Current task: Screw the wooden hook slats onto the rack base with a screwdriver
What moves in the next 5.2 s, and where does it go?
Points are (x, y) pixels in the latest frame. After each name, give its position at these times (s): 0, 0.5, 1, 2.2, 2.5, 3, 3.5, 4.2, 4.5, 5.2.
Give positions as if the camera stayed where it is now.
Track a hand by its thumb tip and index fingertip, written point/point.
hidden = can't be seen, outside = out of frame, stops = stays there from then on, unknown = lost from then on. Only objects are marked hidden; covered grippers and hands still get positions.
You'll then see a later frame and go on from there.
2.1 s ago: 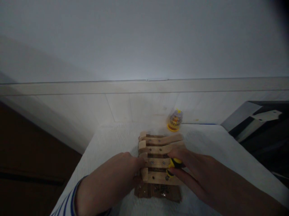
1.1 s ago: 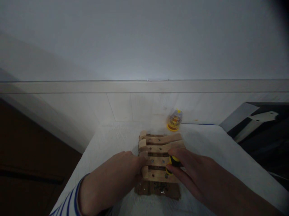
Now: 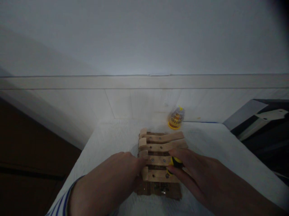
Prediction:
left hand: (142, 176)/(147, 176) (145, 184)/(147, 177) (164, 179)/(167, 170) (176, 172)/(176, 169) (176, 173)/(177, 173) (181, 174)/(182, 177) (181, 172)/(182, 176) (179, 174)/(178, 180) (178, 174)/(180, 180) (178, 173)/(179, 177)
right hand: (173, 168)/(168, 166) (176, 167)/(169, 164) (172, 168)/(168, 162) (181, 173)/(170, 166) (181, 173)/(171, 166) (179, 173)/(170, 165) (179, 172)/(171, 167) (181, 173)/(170, 170) (180, 171)/(171, 168) (181, 175)/(168, 169)

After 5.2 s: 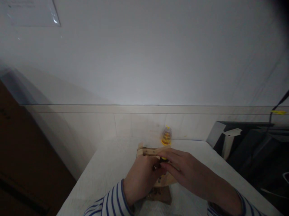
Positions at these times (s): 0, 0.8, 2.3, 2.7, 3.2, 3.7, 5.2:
right hand: (164, 164)/(156, 161) (162, 164)/(156, 160) (164, 165)/(158, 162) (166, 166)/(160, 165) (165, 165)/(161, 165) (166, 167)/(157, 161) (166, 168)/(156, 160)

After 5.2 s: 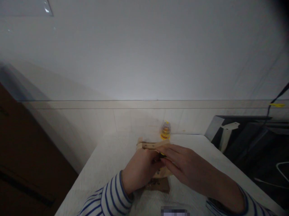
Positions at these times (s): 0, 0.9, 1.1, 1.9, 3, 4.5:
right hand: (164, 160)/(155, 153) (163, 159)/(159, 159) (162, 159)/(157, 157) (162, 159)/(158, 158) (163, 159)/(158, 158) (163, 161)/(161, 160)

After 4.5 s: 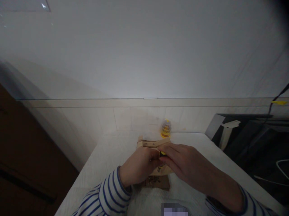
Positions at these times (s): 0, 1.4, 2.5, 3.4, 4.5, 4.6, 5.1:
left hand: (164, 161)/(166, 166) (164, 163)/(167, 166) (164, 163)/(165, 166) (161, 160)/(159, 166) (162, 161)/(160, 164) (161, 161)/(159, 165) (162, 162)/(161, 167)
right hand: (163, 159)/(161, 157) (163, 158)/(160, 158) (163, 158)/(158, 158) (164, 157)/(155, 152) (162, 158)/(157, 156) (162, 158)/(158, 155) (166, 157)/(160, 154)

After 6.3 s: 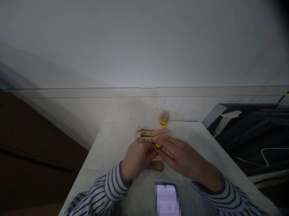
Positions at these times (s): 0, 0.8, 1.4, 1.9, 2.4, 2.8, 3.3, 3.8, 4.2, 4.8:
left hand: (158, 152)/(157, 155) (158, 154)/(158, 156) (158, 154)/(158, 155) (159, 153)/(158, 154) (161, 154)/(162, 154) (159, 155)/(160, 154) (162, 156)/(165, 152) (161, 156)/(163, 152) (162, 156)/(163, 153) (163, 156)/(164, 155)

